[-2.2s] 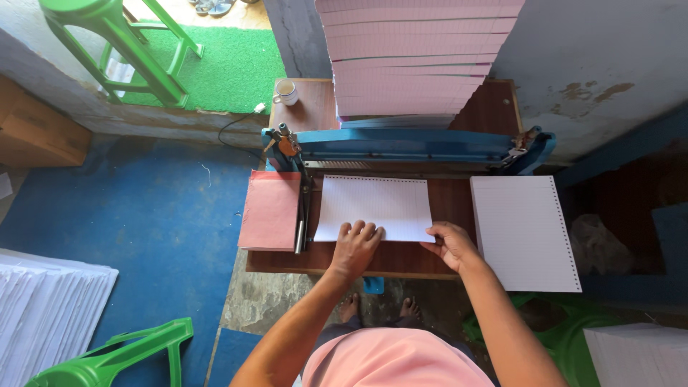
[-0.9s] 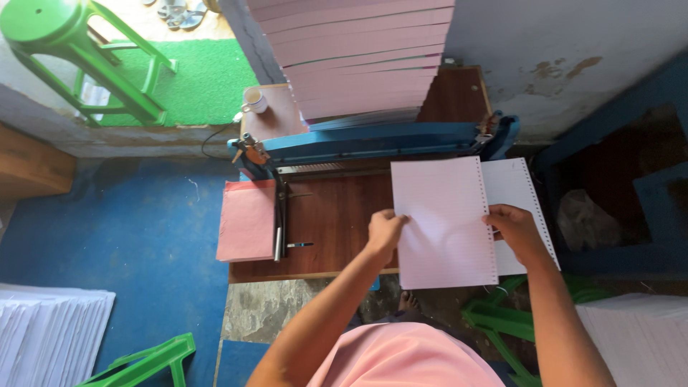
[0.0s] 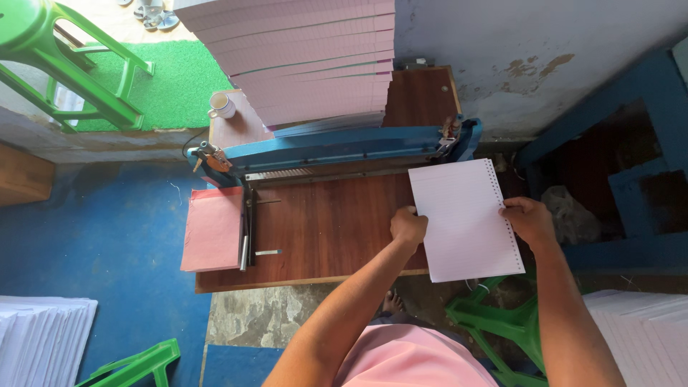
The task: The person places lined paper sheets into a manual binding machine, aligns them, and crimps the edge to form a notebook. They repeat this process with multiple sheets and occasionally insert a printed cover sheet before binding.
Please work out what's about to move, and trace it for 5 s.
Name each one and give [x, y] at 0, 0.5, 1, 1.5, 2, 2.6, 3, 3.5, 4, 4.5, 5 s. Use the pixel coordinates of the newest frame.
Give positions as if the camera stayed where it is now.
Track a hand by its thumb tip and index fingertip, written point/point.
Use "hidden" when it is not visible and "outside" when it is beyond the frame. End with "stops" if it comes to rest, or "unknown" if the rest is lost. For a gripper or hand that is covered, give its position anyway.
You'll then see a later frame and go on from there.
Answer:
left hand: [421, 220]/[418, 211] [429, 220]/[428, 216] [435, 223]/[431, 221] [393, 172]/[384, 160] [316, 113]/[307, 98] [296, 117]/[290, 102] [296, 112]/[296, 99] [270, 1]/outside outside [255, 3]/[288, 18] [255, 20]/[282, 36]
right hand: [501, 212]/[507, 203] [504, 212]/[509, 206] [498, 201]/[499, 217] [490, 120]/[496, 115] [350, 2]/outside outside unknown

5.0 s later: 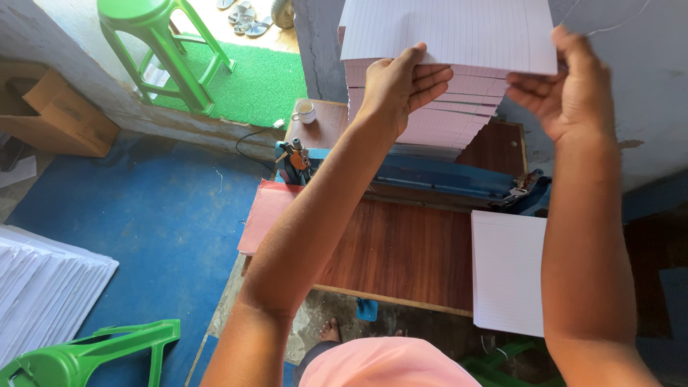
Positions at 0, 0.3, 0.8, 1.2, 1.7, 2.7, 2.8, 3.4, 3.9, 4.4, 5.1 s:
bunch of white lined paper sheets: [447, 30] [447, 35] [447, 43] [434, 74] [394, 200] [380, 225] [379, 224] [366, 221] stops
left hand: [419, 46]/[433, 64] [416, 54]/[431, 71] [394, 58]/[405, 68] [379, 116]/[388, 124] [357, 225]/[364, 229] [356, 236]/[359, 238] [355, 234]/[358, 236] [342, 228]/[344, 232] [337, 241]/[338, 243] stops
right hand: [559, 42]/[544, 44] [534, 60]/[525, 64] [522, 79]/[516, 74] [501, 112]/[495, 106] [443, 230]/[440, 220] [430, 245]/[429, 242] [431, 248]/[430, 241] [416, 244]/[413, 238] stops

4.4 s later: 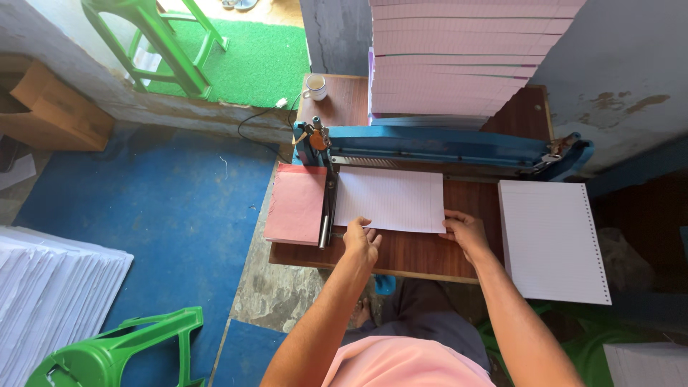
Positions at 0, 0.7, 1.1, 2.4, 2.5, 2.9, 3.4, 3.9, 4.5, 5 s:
bunch of white lined paper sheets: [389, 199] [390, 199] [390, 199] [411, 209] [413, 205] [460, 195] [496, 175] [528, 232] [567, 242] [570, 241]
left hand: [366, 220]/[363, 222] [367, 219]/[364, 223] [368, 220]/[365, 223] [404, 236]/[414, 221] [408, 228]/[419, 214] [444, 202]/[458, 191] [461, 179]/[462, 167] [493, 222]/[487, 220] [523, 231]/[518, 228] [523, 231]/[514, 217]
right hand: [444, 218]/[440, 211] [443, 218]/[439, 212] [444, 219]/[441, 212] [467, 223]/[463, 223] [481, 212]/[471, 217] [474, 208]/[471, 190] [513, 203]/[508, 190] [561, 239]/[558, 226] [594, 248]/[602, 235] [598, 251]/[606, 239]

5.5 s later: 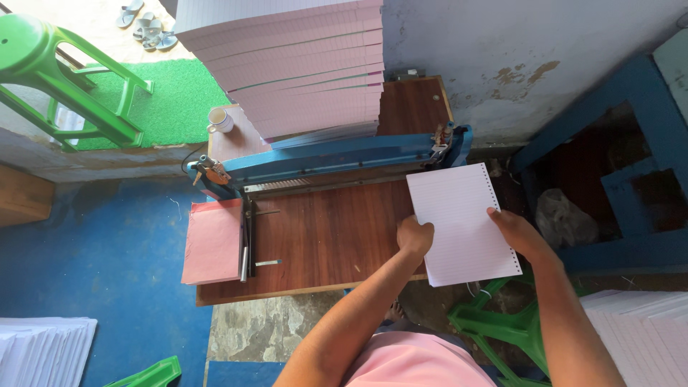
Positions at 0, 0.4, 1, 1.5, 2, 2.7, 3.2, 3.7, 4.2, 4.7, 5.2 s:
bunch of white lined paper sheets: hidden hidden [277, 5] [277, 5] outside outside outside outside outside [280, 10] [290, 31]
left hand: [427, 227]/[425, 223] [425, 225]/[416, 215] [354, 164]/[351, 153] [297, 120]/[298, 109] [288, 120]/[290, 109] [291, 125]/[292, 114] [294, 75]/[309, 63] outside [255, 5]/[276, 15] [255, 50]/[278, 59] [218, 79]/[227, 78]
right hand: [489, 209]/[494, 218] [488, 205]/[501, 219] [430, 100]/[436, 97] [340, 15]/outside [333, 6]/outside [334, 4]/outside outside outside outside [365, 11]/[358, 25] [360, 63]/[353, 69]

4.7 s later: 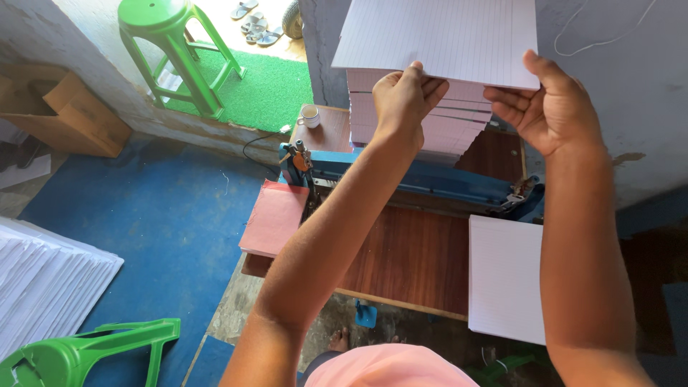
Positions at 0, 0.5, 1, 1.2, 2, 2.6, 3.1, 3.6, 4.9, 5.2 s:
bunch of white lined paper sheets: [441, 37] [439, 55] [409, 131] [388, 185] [373, 237] [371, 230] [366, 223] stops
left hand: [414, 62]/[429, 75] [368, 78]/[373, 79] [340, 168]/[340, 161] [332, 215]/[332, 207] [339, 251]/[342, 249] [336, 239]/[338, 240] [332, 231]/[335, 231] [333, 227]/[337, 233] [342, 243]/[341, 244] [342, 243]/[342, 244]
right hand: [532, 55]/[510, 65] [505, 97]/[492, 100] [455, 191]/[444, 184] [434, 235]/[425, 230] [413, 261]/[407, 262] [407, 255]/[403, 258] [408, 240]/[404, 243] [406, 240]/[404, 237] [393, 225]/[405, 227] [394, 226]/[404, 229]

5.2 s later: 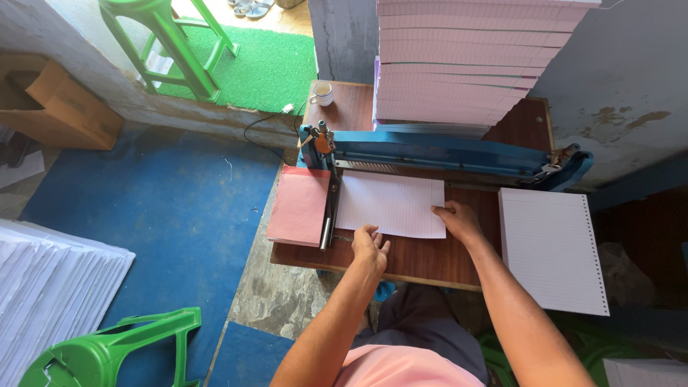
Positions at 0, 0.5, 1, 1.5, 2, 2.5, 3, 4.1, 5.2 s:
bunch of white lined paper sheets: [391, 204] [392, 204] [392, 204] [392, 204] [401, 211] [411, 210] [425, 200] [508, 238] [562, 250]
left hand: [373, 227]/[371, 227] [373, 226]/[371, 228] [373, 224]/[371, 227] [372, 229]/[371, 229] [400, 258]/[398, 238] [402, 243]/[411, 226] [426, 211]/[435, 200] [475, 227]/[471, 226] [523, 240]/[521, 228]
right hand: [429, 205]/[437, 207] [430, 207]/[438, 206] [434, 209]/[440, 205] [441, 209]/[444, 201] [447, 223]/[447, 213] [458, 224]/[457, 221] [473, 215]/[465, 210] [549, 238]/[548, 237] [600, 256]/[606, 254]

